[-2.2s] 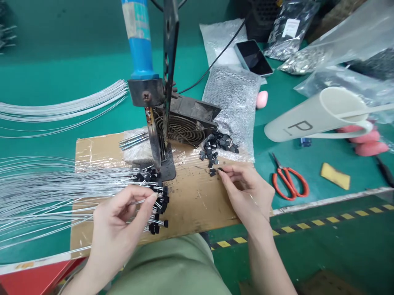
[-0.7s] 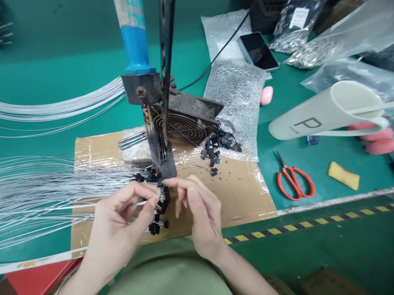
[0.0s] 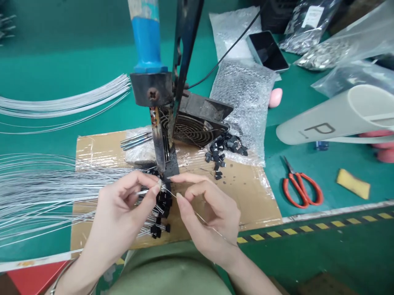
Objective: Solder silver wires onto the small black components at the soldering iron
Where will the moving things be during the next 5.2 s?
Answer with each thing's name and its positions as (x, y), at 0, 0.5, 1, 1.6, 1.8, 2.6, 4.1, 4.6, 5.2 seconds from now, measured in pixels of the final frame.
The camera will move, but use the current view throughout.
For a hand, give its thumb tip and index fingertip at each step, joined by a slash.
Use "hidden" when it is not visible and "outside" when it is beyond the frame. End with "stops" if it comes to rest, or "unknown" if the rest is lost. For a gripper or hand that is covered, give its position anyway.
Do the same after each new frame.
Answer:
thin solder wire: (198, 216) (198, 207) (198, 207) (198, 209) (199, 210) (198, 212) (198, 215) stops
silver wire strands: (135, 194) (134, 184) stops
small black component: (163, 184) (161, 176) stops
left hand: (159, 189)/(158, 193) (158, 180)/(156, 184) (159, 177)/(156, 184) (157, 177)/(157, 182) (158, 178)/(156, 183) (158, 179)/(156, 183) stops
right hand: (180, 198)/(186, 208) (176, 192)/(183, 201) (176, 191)/(183, 200) (175, 191)/(181, 201) (176, 191)/(181, 201) (174, 192)/(179, 200) (173, 191)/(176, 198) stops

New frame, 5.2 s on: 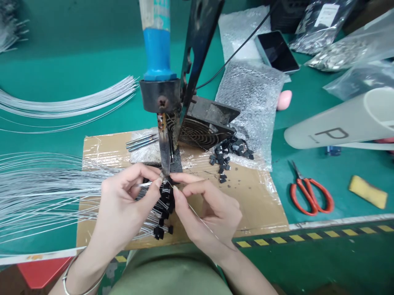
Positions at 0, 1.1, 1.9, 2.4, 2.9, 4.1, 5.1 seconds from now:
thin solder wire: (202, 220) (201, 220) (200, 220) (200, 219) (200, 219) (260, 183) (250, 198)
silver wire strands: hidden hidden hidden hidden hidden (72, 125) (37, 189)
left hand: (161, 182)/(160, 186) (160, 183)/(160, 187) (160, 184)/(161, 187) (160, 183)/(161, 189) (160, 184)/(160, 189) (100, 129)/(102, 125) (71, 195)/(60, 202)
right hand: (177, 193)/(178, 201) (176, 192)/(176, 199) (175, 192)/(176, 198) (175, 191)/(174, 196) (176, 193)/(176, 199) (274, 174)/(239, 171) (228, 186)/(216, 196)

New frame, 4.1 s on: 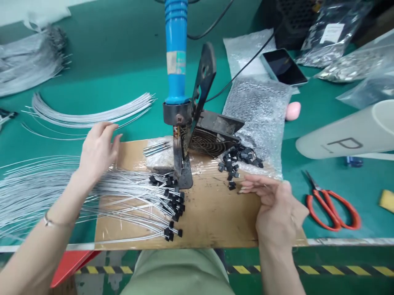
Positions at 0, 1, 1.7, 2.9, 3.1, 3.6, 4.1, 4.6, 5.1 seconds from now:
thin solder wire: (271, 190) (259, 203) (217, 225) (222, 211) (230, 203) (214, 217) (213, 216) (212, 215) (214, 213)
silver wire strands: (102, 134) (76, 183) (126, 207) (151, 211) (149, 210) (150, 209) stops
left hand: (122, 137)/(124, 134) (99, 190)/(90, 196) (125, 207)/(123, 212) (172, 206)/(170, 217) (170, 206)/(168, 217) (172, 204)/(169, 216) (171, 204)/(168, 213) stops
right hand: (284, 181)/(249, 178) (237, 191)/(226, 201) (182, 212)/(187, 223) (205, 200)/(193, 209) (243, 193)/(209, 193) (193, 201)/(180, 213) (180, 208)/(175, 206) (182, 206)/(176, 205) (183, 207)/(181, 206)

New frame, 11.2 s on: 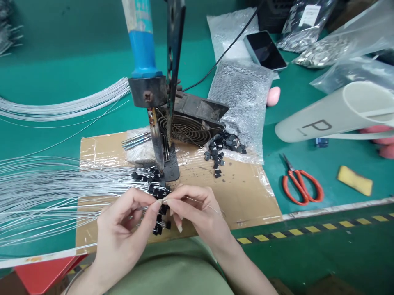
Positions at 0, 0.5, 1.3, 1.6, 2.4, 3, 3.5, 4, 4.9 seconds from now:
thin solder wire: (198, 202) (198, 203) (195, 205) (196, 205) (202, 203) (235, 190) (211, 195) (205, 201) (201, 199)
silver wire strands: (134, 209) (134, 208) (136, 209) (135, 208) (137, 205) (135, 203) (135, 204) (135, 203) (136, 200)
small black component: (217, 173) (217, 173) (217, 173) (217, 173) (217, 173) (211, 171) (181, 188) (166, 187) (165, 183)
left hand: (155, 203)/(155, 211) (155, 201)/(155, 209) (155, 201)/(156, 208) (156, 200)/(157, 209) (156, 198)/(159, 199) (156, 199)/(158, 201) (154, 196)/(156, 202) (160, 199)/(159, 204) (160, 196)/(160, 202)
right hand: (169, 203)/(167, 207) (167, 202)/(164, 204) (169, 200)/(163, 201) (174, 196)/(165, 198) (181, 195)/(172, 194) (213, 175)/(215, 175) (180, 187)/(179, 187) (170, 192)/(168, 192) (177, 187)/(167, 189)

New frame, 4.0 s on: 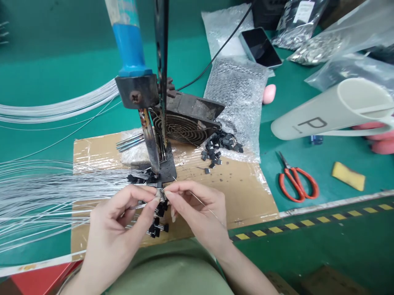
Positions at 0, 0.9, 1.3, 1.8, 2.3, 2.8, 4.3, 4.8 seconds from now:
thin solder wire: (202, 203) (198, 201) (196, 205) (191, 206) (193, 202) (193, 202) (192, 205) (191, 206)
silver wire strands: (130, 207) (132, 205) (130, 197) (132, 191) (130, 186) stops
small black component: (161, 190) (160, 186) (157, 184) (156, 178) (155, 174) stops
left hand: (156, 202)/(155, 208) (157, 199)/(157, 205) (152, 190)/(151, 195) (152, 185)/(154, 189) (154, 179)/(151, 183) stops
right hand: (166, 194)/(165, 195) (174, 190)/(164, 191) (190, 192)/(191, 205) (175, 194)/(180, 204) (172, 189)/(179, 197) (172, 189)/(178, 198) (171, 189)/(175, 197) (170, 189)/(174, 197)

